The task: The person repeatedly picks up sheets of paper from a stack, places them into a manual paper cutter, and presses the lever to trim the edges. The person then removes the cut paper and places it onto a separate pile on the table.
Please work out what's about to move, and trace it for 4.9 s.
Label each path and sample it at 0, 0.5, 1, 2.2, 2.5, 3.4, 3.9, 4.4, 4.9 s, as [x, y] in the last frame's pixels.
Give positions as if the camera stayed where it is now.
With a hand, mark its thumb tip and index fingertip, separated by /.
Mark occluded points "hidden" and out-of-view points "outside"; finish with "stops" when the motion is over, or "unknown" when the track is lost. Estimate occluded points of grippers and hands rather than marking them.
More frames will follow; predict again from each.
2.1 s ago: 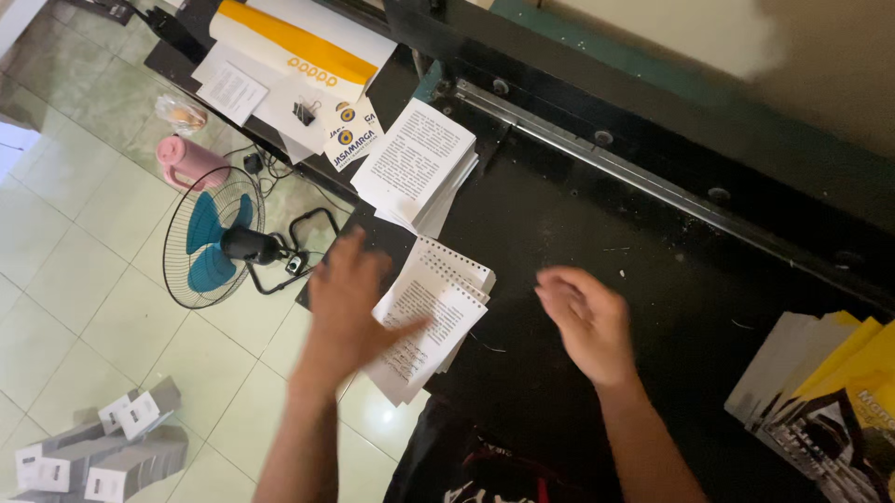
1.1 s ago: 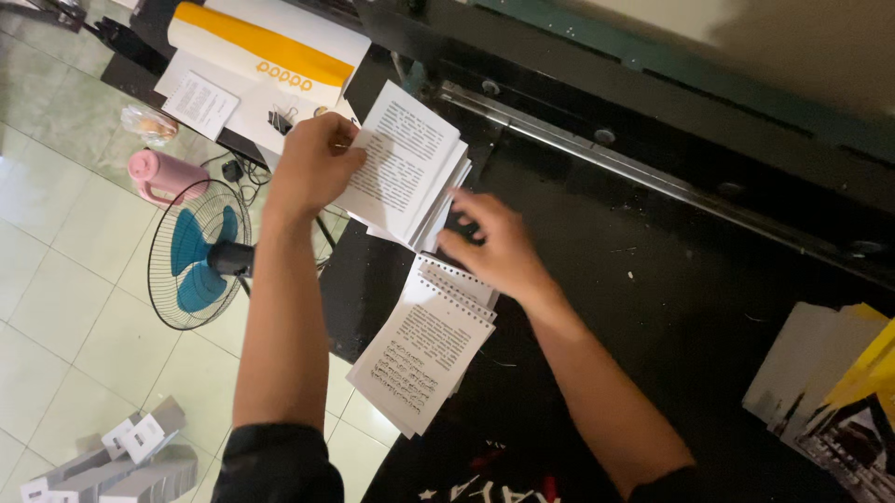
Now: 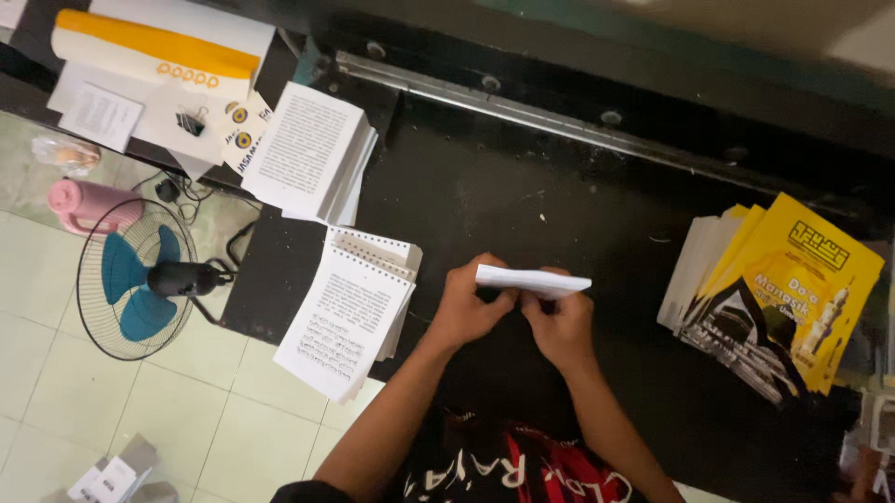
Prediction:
bunch of printed white pages: [533, 281] [485, 249] [435, 164] [431, 131] [431, 132] [494, 237] [331, 356] [329, 315] [329, 315]
left hand: [515, 299]/[510, 287] [483, 280]/[481, 262] [481, 382]/[495, 376] [477, 392]/[488, 381] [481, 387]/[490, 380] [443, 479]/[437, 472] [431, 369]/[398, 249] [359, 332]/[273, 252] [276, 150]/[272, 143]
right hand: [526, 302]/[536, 286] [503, 293]/[532, 246] [451, 198]/[478, 164] [438, 163]/[469, 139] [438, 163]/[469, 139] [505, 294]/[554, 243] [443, 373]/[437, 319] [454, 266]/[452, 248] [327, 229]/[333, 183]

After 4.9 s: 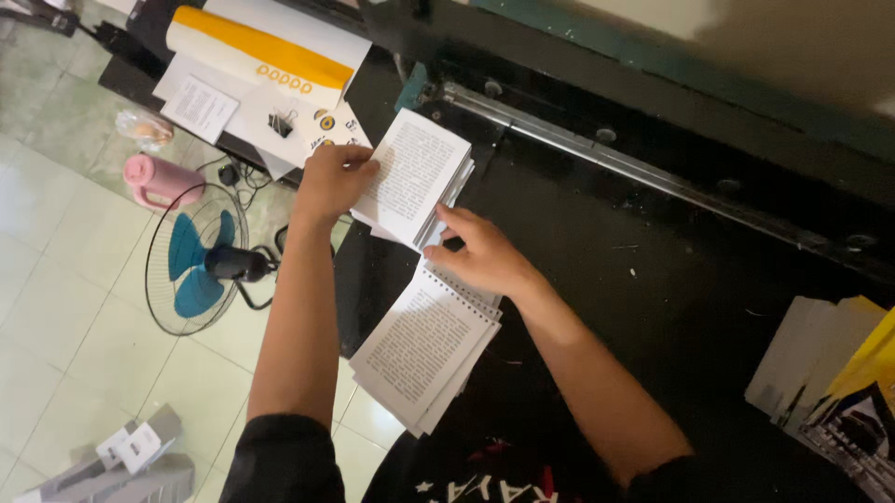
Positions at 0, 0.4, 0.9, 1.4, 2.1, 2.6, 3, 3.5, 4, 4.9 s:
bunch of printed white pages: [411, 175] [410, 173] [402, 161] [644, 303] [609, 289] [563, 216] [527, 175] [532, 173] [532, 173] [619, 311]
left hand: [381, 172]/[377, 164] [376, 171]/[374, 157] [360, 162]/[359, 151] [576, 300]/[571, 295] [586, 329]/[578, 315] [586, 430]/[581, 404] [582, 450]/[576, 415] [576, 445]/[573, 410] [577, 445]/[573, 411] outside
right hand: [430, 262]/[438, 215] [427, 261]/[436, 209] [464, 238]/[474, 192] [621, 322]/[635, 284] [633, 345]/[671, 309] [579, 262]/[605, 235] [535, 215]/[564, 195] [537, 205]/[568, 185] [537, 205]/[568, 185] [641, 393]/[708, 335]

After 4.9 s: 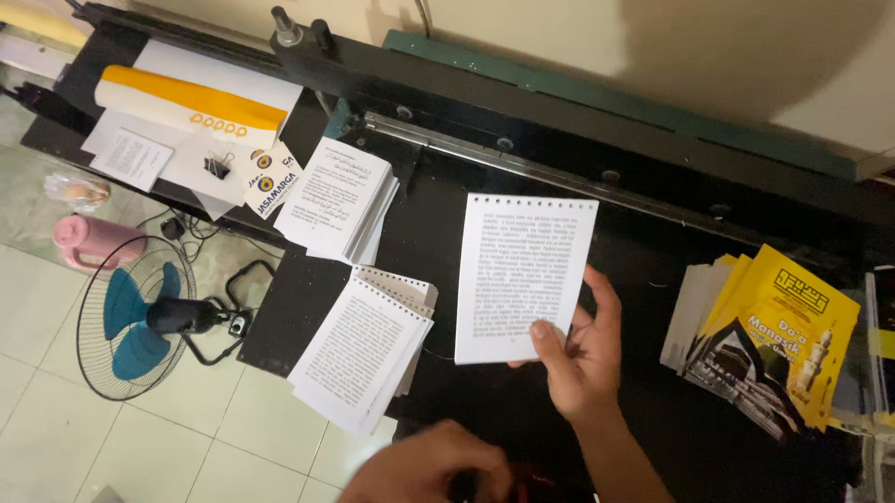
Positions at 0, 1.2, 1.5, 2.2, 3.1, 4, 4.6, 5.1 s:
bunch of printed white pages: [523, 278] [366, 349] stops
bunch of printed white pages: [333, 197] [333, 197] [333, 197] [338, 190] [553, 288] [507, 270] [451, 183] [455, 183]
left hand: outside [390, 366]/[336, 315] [289, 199]/[272, 180] [314, 186]/[306, 172] [522, 311]/[514, 293] [495, 318]/[487, 311] [518, 425]/[512, 393] [509, 425]/[506, 393]
right hand: [538, 337]/[587, 281] [519, 301]/[516, 293] [424, 257]/[414, 235] [360, 264]/[363, 220] [558, 322]/[566, 298] [529, 314]/[553, 276] [461, 215]/[487, 194] [463, 207]/[488, 187]

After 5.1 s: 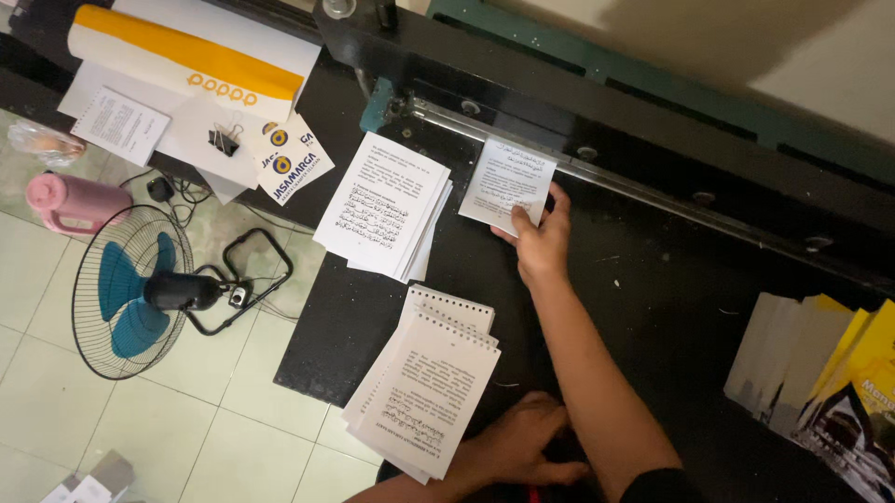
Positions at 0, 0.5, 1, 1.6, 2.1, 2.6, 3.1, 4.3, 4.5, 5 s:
bunch of printed white pages: [508, 186] [509, 182] [560, 257] [569, 427] [489, 446] [413, 390] [416, 400] stops
bunch of printed white pages: [382, 203] [382, 203] [382, 203] [382, 203] [382, 203] [382, 203] [382, 203] [381, 197] [428, 207] [617, 362]
left hand: [584, 481]/[576, 440] [587, 476]/[588, 432] outside [410, 467]/[497, 374] outside/[504, 481] [478, 437]/[413, 383] [344, 203]/[309, 172] [364, 194]/[352, 173] [395, 227]/[386, 188] [611, 390]/[611, 376]
right hand: [519, 217]/[547, 194] [520, 214]/[546, 192] [577, 312]/[607, 271] [611, 485]/[626, 405] [524, 484]/[529, 410] [588, 370]/[592, 347] [467, 296]/[463, 256] [446, 256]/[456, 211] [490, 265]/[525, 185] [607, 392]/[616, 380]

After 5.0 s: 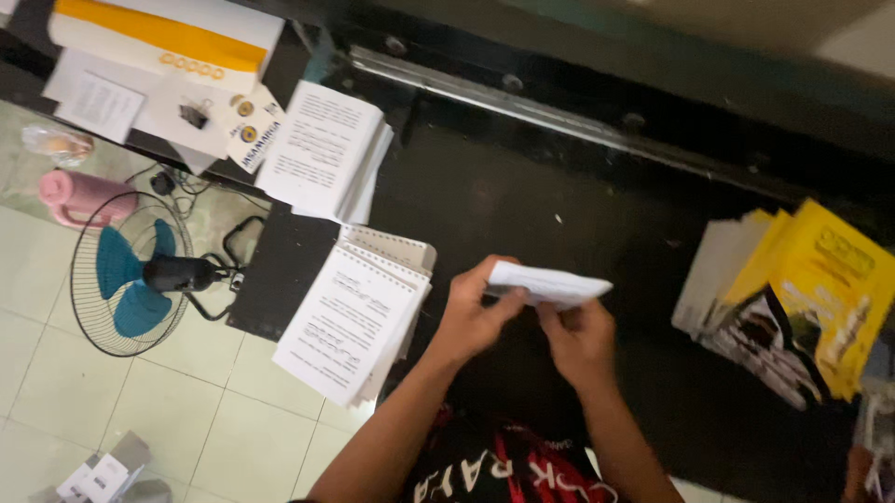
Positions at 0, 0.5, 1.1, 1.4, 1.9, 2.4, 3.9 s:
bunch of printed white pages: [548, 284] [547, 299] [521, 267] [510, 235] [441, 144] [448, 131] [504, 221]
left hand: [525, 298]/[524, 283] [519, 315]/[517, 303] [500, 311]/[496, 293] [488, 308]/[482, 287] [499, 368]/[492, 326] [496, 377]/[492, 340] [485, 375]/[490, 357]
right hand: [545, 318]/[554, 305] [553, 318]/[555, 309] [551, 329]/[584, 288] [539, 287]/[560, 248] [452, 189]/[474, 172] [458, 164]/[482, 150] [515, 284]/[559, 246]

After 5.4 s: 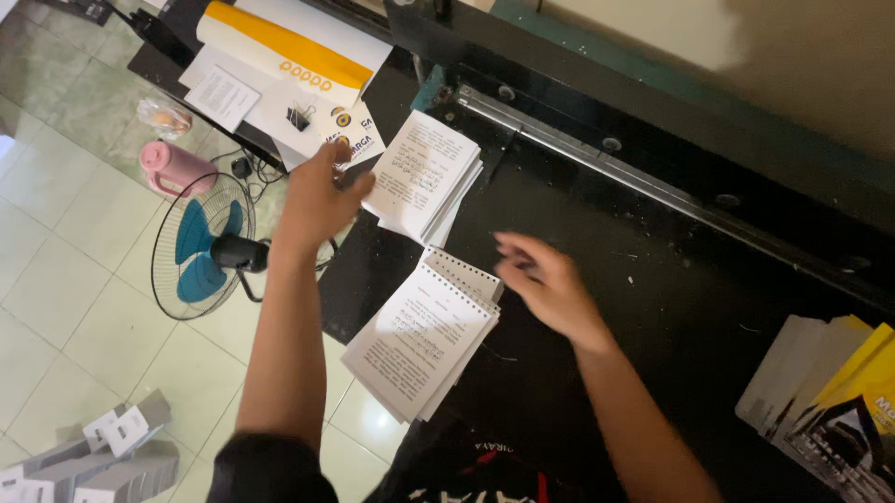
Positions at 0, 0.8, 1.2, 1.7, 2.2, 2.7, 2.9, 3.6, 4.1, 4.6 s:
bunch of printed white pages: [420, 173] [407, 154] [622, 262] [611, 342] [591, 309] [535, 208] [526, 187] [538, 176] [538, 176] [570, 238]
left hand: [373, 187]/[350, 164] [384, 151]/[376, 140] [561, 293]/[564, 267] [600, 354]/[596, 344] [594, 346]/[589, 328] [554, 457]/[549, 436] [549, 456]/[542, 432] [541, 447]/[538, 426] [539, 447]/[537, 429] [547, 450]/[540, 435]
right hand: [505, 276]/[502, 246] [485, 227]/[489, 195] [593, 323]/[645, 250] [606, 363]/[614, 356] [617, 363]/[650, 325] [543, 249]/[572, 231] [529, 227]/[558, 214] [541, 204]/[572, 192] [542, 204]/[571, 193] [575, 284]/[616, 258]

